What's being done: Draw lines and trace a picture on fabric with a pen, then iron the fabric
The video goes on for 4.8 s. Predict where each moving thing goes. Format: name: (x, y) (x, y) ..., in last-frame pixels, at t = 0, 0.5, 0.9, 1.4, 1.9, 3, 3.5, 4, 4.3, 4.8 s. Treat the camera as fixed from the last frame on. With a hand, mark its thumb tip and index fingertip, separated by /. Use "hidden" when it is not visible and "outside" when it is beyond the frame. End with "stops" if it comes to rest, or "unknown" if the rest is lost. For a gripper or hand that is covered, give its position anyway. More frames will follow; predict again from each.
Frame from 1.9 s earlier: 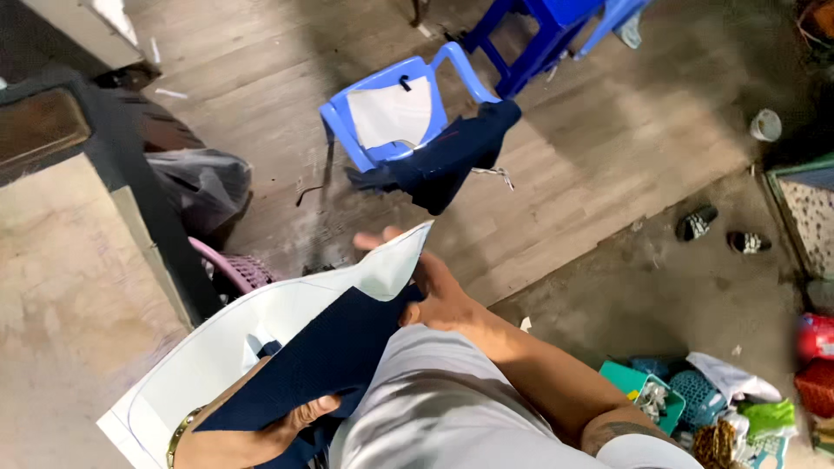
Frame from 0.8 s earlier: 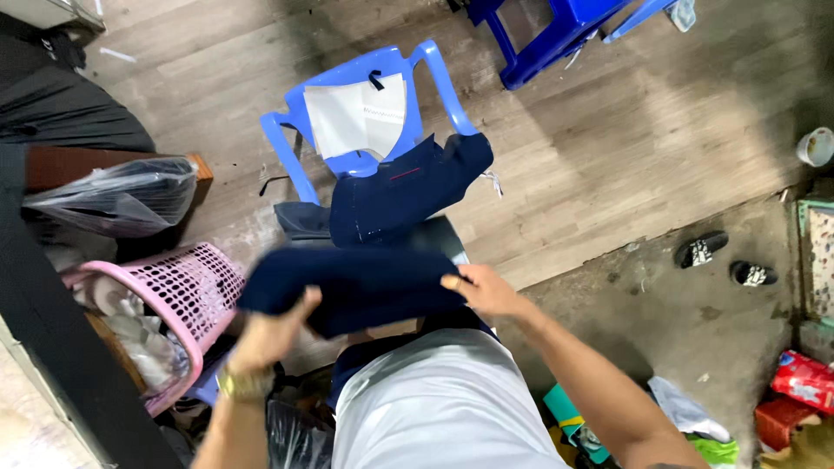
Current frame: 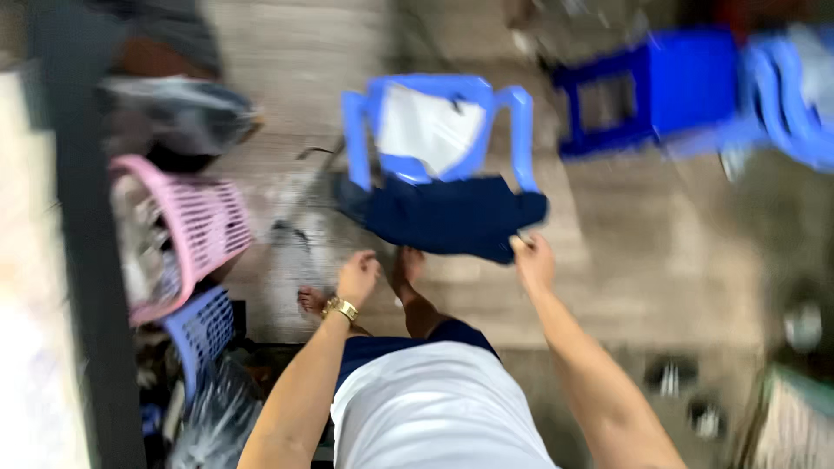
left hand: (374, 257)/(372, 251) (147, 394)/(141, 383) outside outside outside (346, 219)/(353, 216) (477, 231)/(491, 225) (650, 217)/(647, 208) (783, 160)/(789, 156) outside
right hand: (510, 234)/(521, 231) (366, 206)/(364, 184) (72, 295)/(55, 289) outside outside (446, 197)/(444, 209) (518, 247)/(526, 240) (755, 271)/(745, 269) outside outside

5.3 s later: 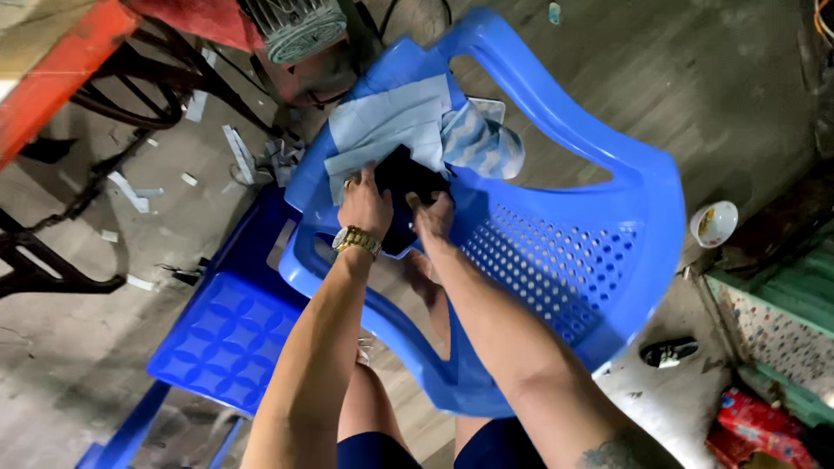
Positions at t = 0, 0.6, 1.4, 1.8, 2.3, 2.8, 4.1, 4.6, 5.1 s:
small navy pocket piece: (404, 189) (401, 217) outside outside outside outside outside outside outside
dark fabric scraps: hidden hidden outside outside (282, 371) (297, 464) hidden hidden hidden
left hand: (388, 190)/(373, 171) (320, 243)/(329, 244) outside outside outside outside outside outside outside
right hand: (408, 196)/(428, 196) (433, 196)/(438, 196) outside outside (317, 326)/(337, 341) outside outside outside outside

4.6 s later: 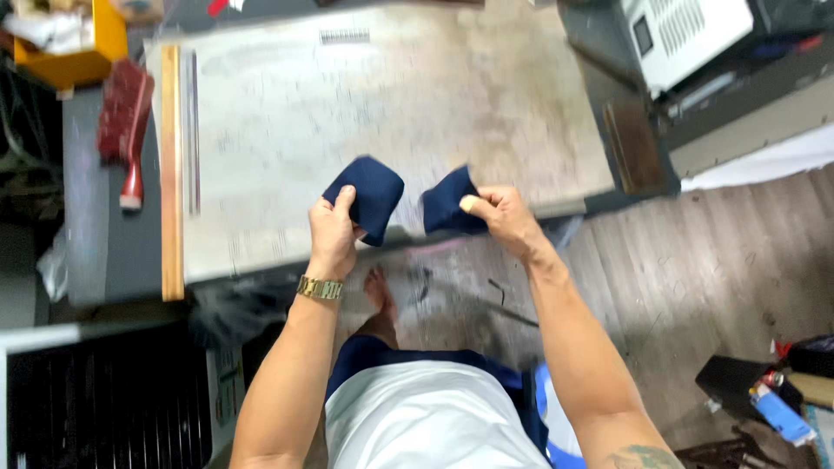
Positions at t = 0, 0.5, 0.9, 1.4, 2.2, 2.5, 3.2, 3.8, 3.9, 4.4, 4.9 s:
small navy pocket piece: (367, 195) (327, 86) (327, 86) (327, 86) (327, 86) (327, 86) (327, 86) (327, 86) (347, 76) (373, 62) (409, 63)
small navy pocket piece: (451, 205) (405, 170) (400, 174) (400, 174) (390, 162) (394, 164) (401, 124) (418, 138) (425, 132) (412, 117) (412, 117)
clear curved ruler: (345, 63) (345, 63) (359, 67) outside (92, 242) (113, 224) stops
left hand: (352, 187)/(356, 193) (383, 142)/(376, 143) (302, 76)/(294, 55) (216, 66)/(218, 58) (73, 232)/(69, 229) (169, 138)/(160, 120) (390, 118)/(383, 126) (377, 92)/(365, 76) (402, 88)/(392, 71) (360, 44)/(359, 49) (366, 89)/(355, 83)
right hand: (467, 203)/(467, 214) (400, 137)/(406, 141) outside outside (367, 134)/(364, 123) (397, 159)/(399, 146) (424, 119)/(436, 116) (451, 137)/(458, 131) (456, 122)/(464, 114) (406, 44)/(420, 40) (434, 51)/(448, 36)

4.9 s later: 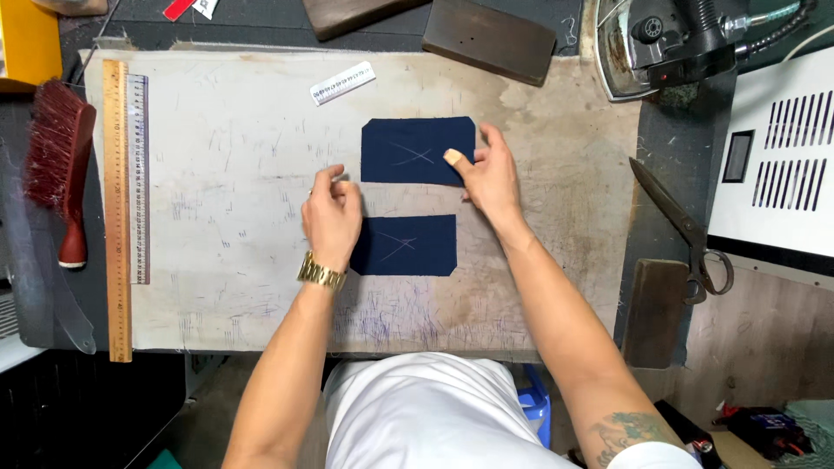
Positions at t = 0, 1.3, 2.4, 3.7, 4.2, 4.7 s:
translucent plastic bag of white scraps: (0, 254) (0, 254) (7, 234) outside outside (67, 184)
left hand: (351, 193)/(341, 175) (43, 283)/(30, 274) (55, 255)/(71, 251) outside outside outside
right hand: (449, 159)/(475, 132) (238, 243)/(238, 224) (137, 233)/(150, 212) outside outside (175, 262)/(222, 211)

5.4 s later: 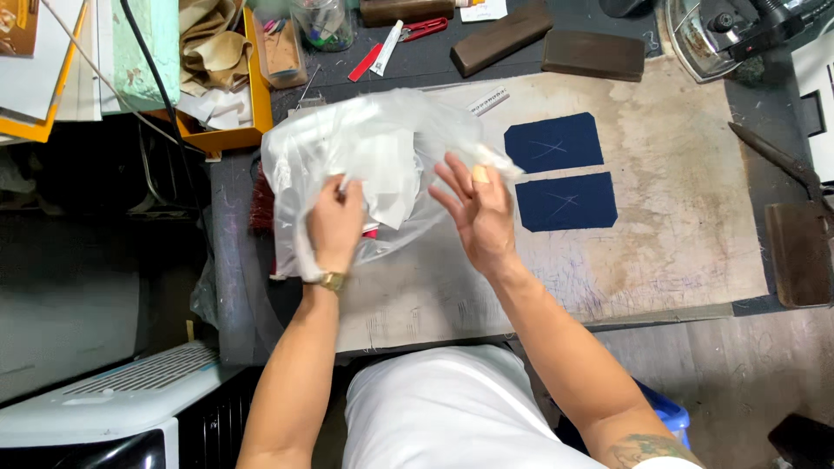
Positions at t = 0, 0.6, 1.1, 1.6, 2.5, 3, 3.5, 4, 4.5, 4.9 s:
translucent plastic bag of white scraps: (371, 176) (372, 173) (374, 178) (372, 158) (315, 164) (200, 247) (149, 285) (175, 296) (178, 285) hidden
long white interfacing strip: hidden hidden (337, 201) (340, 241) (398, 307) (439, 293) (446, 285) (433, 284) (455, 286) (596, 297)
left hand: (360, 184)/(354, 185) (313, 195)/(310, 192) (331, 210)/(327, 198) (316, 239)/(309, 211) (343, 198)/(350, 216) unknown
right hand: (477, 176)/(477, 149) (439, 153)/(471, 149) (450, 161)/(479, 162) (398, 225)/(390, 215) (395, 260)/(389, 255) (458, 289)/(479, 265) (482, 278)/(488, 293) (467, 278)/(470, 281) (515, 282)/(508, 280) (714, 250)/(693, 238)

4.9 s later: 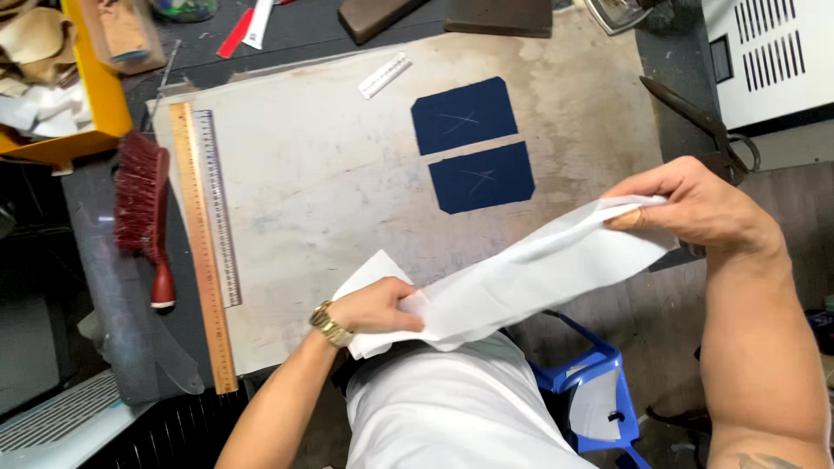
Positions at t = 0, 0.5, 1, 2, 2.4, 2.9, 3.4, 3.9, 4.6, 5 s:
long white interfacing strip: (502, 284) (412, 283) (318, 273) (324, 285) (333, 287) (353, 280) (351, 276) (364, 278) (335, 285) (334, 283)
dark brown weight block: (699, 198) (699, 198) (699, 198) (699, 198) (699, 198) (699, 198) (699, 198) (699, 198) (697, 181) (498, 284)
left hand: (417, 328)/(412, 321) (281, 343)/(279, 327) (379, 277)/(386, 262) (356, 297)/(358, 283) (389, 297)/(397, 282) (380, 300)/(389, 281) (374, 296)/(382, 275) (412, 293)/(422, 273) (404, 283)/(412, 267) (483, 315)/(500, 266)
right hand: (606, 225)/(587, 212) (560, 215)/(551, 213) (542, 228)/(550, 213) (539, 245)/(552, 223) (506, 265)/(498, 251) (558, 229)/(561, 215) (593, 211)/(592, 194) (542, 253)/(535, 240) (676, 209)/(716, 194) (501, 305)/(505, 272)

